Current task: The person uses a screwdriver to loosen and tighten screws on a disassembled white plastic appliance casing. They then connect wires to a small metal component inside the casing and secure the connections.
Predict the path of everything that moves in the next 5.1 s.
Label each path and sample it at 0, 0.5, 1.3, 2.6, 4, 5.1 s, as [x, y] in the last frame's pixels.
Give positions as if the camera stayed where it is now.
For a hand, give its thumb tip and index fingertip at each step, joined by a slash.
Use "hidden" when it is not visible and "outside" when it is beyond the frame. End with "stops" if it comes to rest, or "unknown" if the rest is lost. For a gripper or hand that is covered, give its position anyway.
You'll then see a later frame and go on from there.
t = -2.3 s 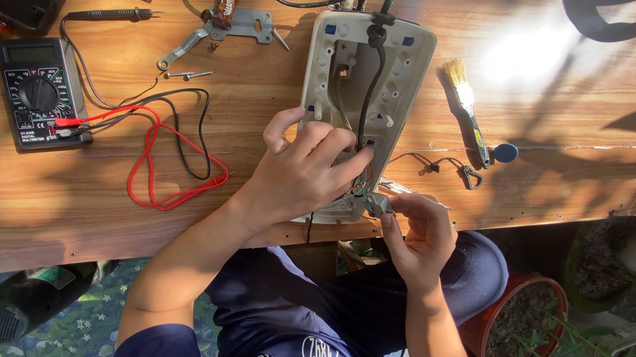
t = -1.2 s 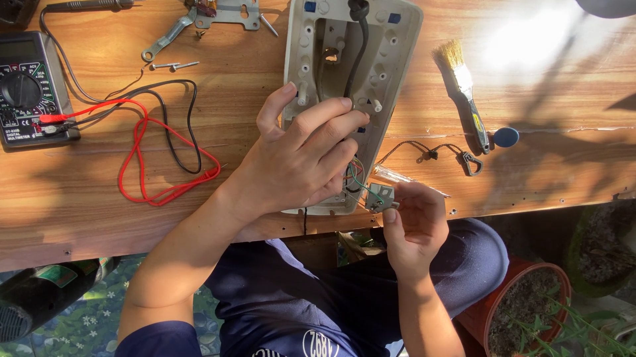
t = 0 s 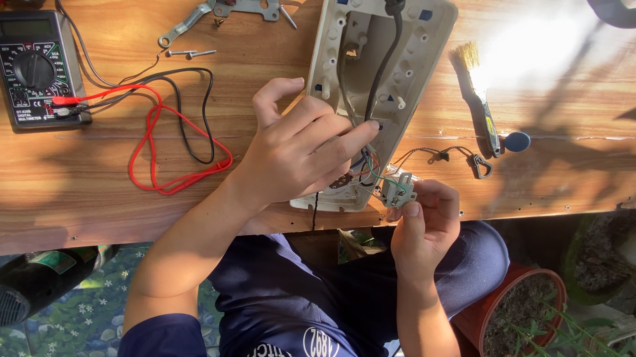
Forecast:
small metal switch component with wires: [397, 189] [383, 198] hidden [352, 208] [363, 192] [363, 184]
gray sheathed cable: [342, 79] [342, 79] [342, 79] [381, 74] [468, 246] [440, 282]
left hand: [344, 136]/[370, 128] [364, 136]/[381, 133] [362, 171]/[353, 152] [382, 141]/[376, 174] [440, 296]/[424, 271] [351, 191]/[365, 168]
right hand: [412, 202]/[417, 190] [393, 208]/[403, 200] [343, 214]/[365, 211] [347, 214]/[362, 212] [380, 222]/[401, 214] [386, 233]/[375, 220]

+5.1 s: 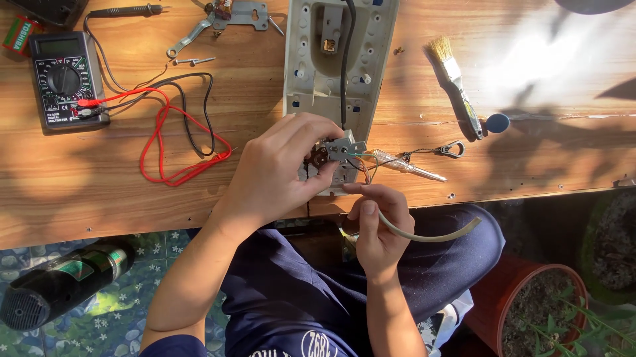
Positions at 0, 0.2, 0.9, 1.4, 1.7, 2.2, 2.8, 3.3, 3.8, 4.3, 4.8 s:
small metal switch component with wires: [343, 149] [353, 141] [361, 125] [355, 129] [357, 129] [354, 122] [350, 121] [346, 119] [339, 119] stops
gray sheathed cable: [422, 238] [390, 253] [377, 260] [366, 260] [357, 260] [398, 245] [441, 179] [427, 128] [433, 146] [399, 156] [388, 147]
left hand: [335, 159]/[343, 134] [344, 155]/[355, 128] [352, 126]/[359, 106] [361, 137]/[357, 111] [345, 127]/[355, 112] [349, 129]/[338, 123] [322, 125]/[342, 124] [341, 130]/[345, 96] [311, 141]/[321, 127] [318, 145]/[330, 132] [321, 148]/[330, 128]
right hand: [370, 197]/[361, 189] [346, 205]/[343, 193] [326, 217]/[328, 198] [324, 218]/[323, 200] [323, 216]/[321, 199] [362, 225]/[363, 209] [402, 182]/[395, 179] [393, 159]/[384, 155] [417, 173]/[404, 178] [390, 180]/[379, 182] [383, 166]/[366, 167]

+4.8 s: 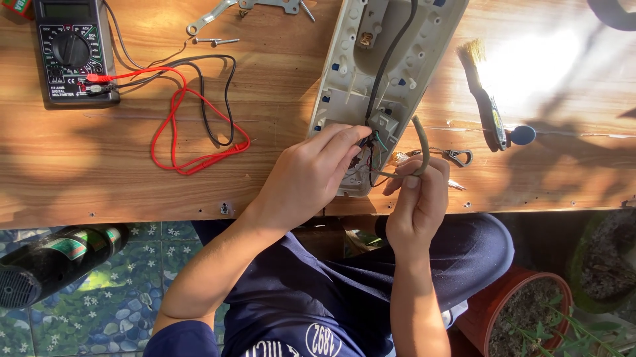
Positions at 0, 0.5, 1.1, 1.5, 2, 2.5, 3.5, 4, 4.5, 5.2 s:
small metal switch component with wires: [384, 125] [384, 125] [384, 125] [384, 125] [386, 120] [387, 115] [377, 118] [389, 114] [395, 112] [402, 108]
gray sheathed cable: [425, 156] [413, 136] [412, 117] [399, 104] [375, 108] [370, 103] [361, 102] [393, 106] stops
left hand: [353, 150]/[366, 130] [365, 141]/[379, 114] [393, 136]/[394, 111] [389, 124]/[377, 98] [383, 131]/[373, 120] [366, 128]/[363, 127] [342, 118]/[353, 112] [351, 115]/[367, 110] [352, 124]/[369, 114] [370, 118]/[360, 137]
right hand: [416, 175]/[397, 173] [405, 167]/[413, 156] [409, 147]/[415, 135] [400, 145]/[410, 132] [383, 147]/[381, 128] [386, 141]/[387, 110] [386, 134]/[386, 111] [391, 136]/[392, 113] stops

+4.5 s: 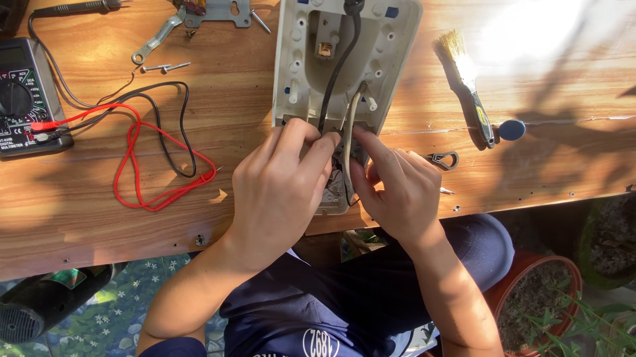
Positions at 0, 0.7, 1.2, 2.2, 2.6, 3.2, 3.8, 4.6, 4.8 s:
small metal switch component with wires: [356, 137] [367, 134] [377, 125] [375, 127] [374, 132] [357, 135] [340, 142] hidden hidden
left hand: [314, 149]/[330, 139] [331, 144]/[322, 167] [331, 149]/[341, 152] [344, 151]/[327, 139] [337, 161]/[332, 148] [333, 144]/[331, 146] [321, 149]/[330, 134] [337, 138]/[321, 157] [334, 139]/[321, 157]
right hand: [358, 153]/[357, 134] [359, 153]/[359, 130] [366, 152]/[364, 127] [368, 151]/[364, 129] [367, 149]/[370, 133] [361, 150]/[358, 132] [362, 159]/[361, 159] [360, 160]/[362, 167] [363, 159]/[362, 167]

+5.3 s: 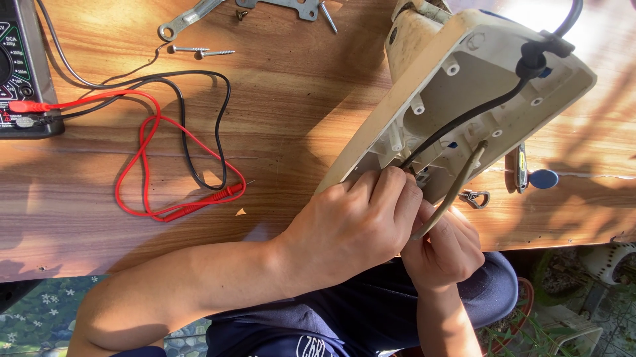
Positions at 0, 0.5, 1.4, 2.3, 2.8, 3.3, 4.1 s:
left hand: [418, 192]/[395, 199] [405, 185]/[398, 190] [404, 199]/[412, 173] [389, 195]/[409, 173] [391, 190]/[409, 173] [411, 200]/[412, 176] [397, 189]/[410, 179]
right hand: [417, 206]/[413, 209] [414, 208]/[410, 209] [416, 229]/[410, 211] [395, 233]/[415, 206] [388, 230]/[408, 200] [391, 232]/[411, 199] [429, 223]/[429, 199]

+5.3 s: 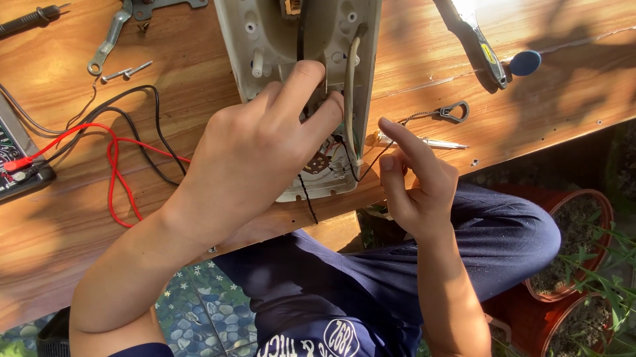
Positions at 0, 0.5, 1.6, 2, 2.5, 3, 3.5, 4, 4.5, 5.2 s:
small metal switch component with wires: [320, 104] [339, 106] [338, 105] [338, 105] [335, 103] [331, 100] [326, 108] [323, 103] [322, 96] [318, 99]
left hand: [296, 98]/[319, 108] [283, 107]/[298, 126] [318, 108]/[315, 126] [324, 108]/[320, 113] [325, 106]/[317, 105] [276, 113]/[296, 127] [274, 100]/[291, 110] [287, 104]/[293, 134] [283, 118]/[295, 141] [279, 115]/[301, 125]
right hand: [388, 155]/[386, 127] [381, 153]/[357, 128] [383, 155]/[352, 120] [383, 150]/[353, 119] [383, 152]/[349, 115] [390, 152]/[347, 109] [388, 148]/[346, 109] [385, 150]/[354, 113] [375, 150]/[347, 111] [371, 150]/[331, 110]

